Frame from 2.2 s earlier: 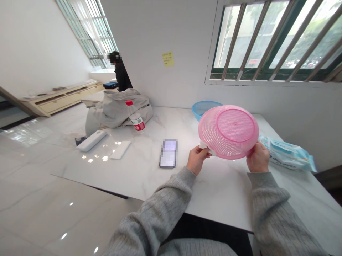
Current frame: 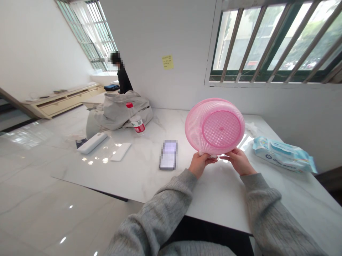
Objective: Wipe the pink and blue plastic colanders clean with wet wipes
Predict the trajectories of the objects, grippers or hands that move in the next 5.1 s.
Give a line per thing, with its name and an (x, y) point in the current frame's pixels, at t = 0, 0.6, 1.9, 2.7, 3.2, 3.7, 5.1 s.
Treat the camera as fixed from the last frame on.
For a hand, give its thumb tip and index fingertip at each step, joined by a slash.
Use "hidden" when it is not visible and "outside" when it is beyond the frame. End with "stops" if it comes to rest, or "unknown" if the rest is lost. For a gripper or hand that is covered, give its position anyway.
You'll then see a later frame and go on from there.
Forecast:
pink plastic colander: (215, 127) (216, 130) (233, 152) (214, 129) (211, 130) (221, 134) (221, 130)
white wet wipe: (204, 154) (203, 150) (200, 147) (199, 147) (206, 152) (204, 149) (199, 149)
left hand: (213, 154)/(215, 155) (208, 153)/(211, 154) (202, 144)/(203, 154) (207, 147)/(207, 151) (214, 152)/(215, 153) (212, 152)/(212, 154) (208, 149)/(202, 154)
right hand: (223, 150)/(223, 149) (236, 145)/(239, 133) (253, 146)/(251, 142) (238, 148)/(238, 139) (230, 147)/(226, 143) (244, 142)/(242, 139) (228, 151)/(227, 146)

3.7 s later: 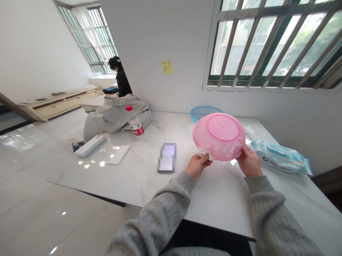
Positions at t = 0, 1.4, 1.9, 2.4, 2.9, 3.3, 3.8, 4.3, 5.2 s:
pink plastic colander: (219, 137) (219, 133) (213, 132) (215, 133) (228, 139) (210, 130) (223, 140) (209, 135) (217, 138)
white wet wipe: (203, 152) (198, 152) (199, 153) (200, 153) (199, 152) (192, 152) (197, 152) stops
left hand: (211, 154)/(210, 157) (207, 152)/(201, 156) (209, 154)/(203, 157) (210, 156)/(204, 158) (209, 155)/(203, 157) (203, 153)/(197, 155) (206, 153)/(202, 155) stops
right hand: (241, 144)/(240, 142) (226, 153)/(226, 149) (225, 152)/(224, 152) (233, 148)/(229, 153) (257, 143)/(249, 140) (239, 147)/(230, 144) (248, 143)/(243, 140) (222, 153)/(221, 148) (240, 145)/(236, 142)

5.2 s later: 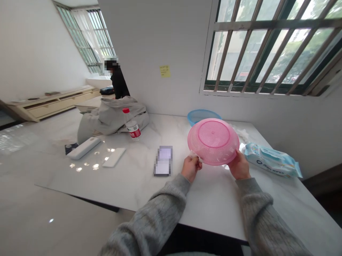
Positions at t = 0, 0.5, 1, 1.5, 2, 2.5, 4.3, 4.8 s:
pink plastic colander: (213, 142) (221, 150) (208, 134) (211, 134) (227, 151) (230, 152) hidden hidden
white wet wipe: (193, 156) (194, 155) (192, 154) (194, 157) (199, 152) (194, 154) (192, 160) (195, 163)
left hand: (202, 157)/(198, 158) (200, 154)/(195, 158) (201, 157)/(198, 157) (203, 159)/(201, 159) (200, 158)/(202, 153) (197, 154)/(198, 152) (187, 147)/(189, 150) (189, 147)/(190, 154)
right hand: (235, 149)/(231, 146) (248, 149)/(241, 145) (235, 150)/(230, 147) (232, 150)/(228, 150) (242, 148)/(233, 145) (249, 149)/(239, 145) unknown

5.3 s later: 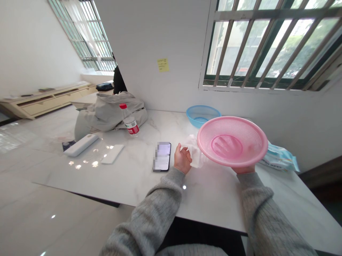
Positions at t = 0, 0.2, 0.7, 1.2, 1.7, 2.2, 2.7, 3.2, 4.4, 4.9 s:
pink plastic colander: (232, 142) (233, 141) (230, 142) (227, 144) (222, 150) (219, 148) (218, 151) (218, 150) (219, 151) (221, 154)
white wet wipe: (193, 151) (195, 148) (197, 145) (198, 142) (193, 144) (197, 135) (193, 142) (190, 149) (197, 147) (193, 156)
left hand: (182, 142)/(191, 144) (188, 147)/(191, 144) (200, 151)/(200, 144) (197, 159)/(207, 157) (198, 155)/(203, 162) (191, 149)/(197, 142) unknown
right hand: (251, 144)/(240, 136) (253, 143)/(242, 135) (249, 142)/(236, 136) (244, 145)/(238, 141) (255, 142)/(240, 138) (239, 150)/(239, 137) (238, 152)/(239, 137) (239, 153)/(238, 136) (239, 153)/(239, 136) (242, 154)/(239, 138)

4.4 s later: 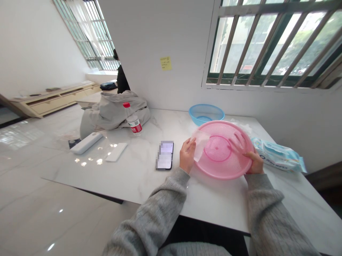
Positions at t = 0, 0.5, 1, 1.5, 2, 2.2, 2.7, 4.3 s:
pink plastic colander: (222, 150) (224, 153) (222, 144) (223, 140) (220, 135) (218, 137) (220, 137) (231, 143)
white wet wipe: (199, 146) (196, 155) (190, 144) (193, 145) (194, 147) (192, 148) (192, 148) (195, 149)
left hand: (195, 143)/(194, 138) (199, 150)/(199, 152) (194, 144)/(196, 147) (197, 144)/(199, 146) (201, 147)/(200, 147) (200, 148)/(196, 144) (202, 150)/(198, 146) (203, 152)/(196, 141)
right hand: (243, 152)/(243, 135) (246, 153)/(243, 137) (235, 145)/(235, 141) (230, 148)/(229, 140) (223, 151)/(222, 140) (224, 149)/(225, 139) (224, 150)/(225, 140) (244, 143)/(243, 141)

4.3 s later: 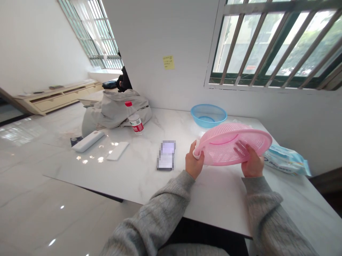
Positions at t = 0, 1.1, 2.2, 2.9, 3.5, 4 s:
pink plastic colander: (234, 144) (224, 139) (224, 139) (232, 143) (224, 136) (228, 137)
white wet wipe: (197, 149) (197, 150) (196, 149) (199, 150) (203, 152) (205, 154)
left hand: (205, 153)/(198, 142) (204, 151)/(200, 144) (202, 150)/(199, 143) (204, 151)/(204, 148) (210, 154)/(206, 147) (211, 154)/(207, 150)
right hand: (247, 145)/(246, 142) (234, 147)/(234, 141) (239, 145)/(233, 140) (242, 146)/(243, 142) (230, 148)/(228, 140) (235, 147)/(232, 141)

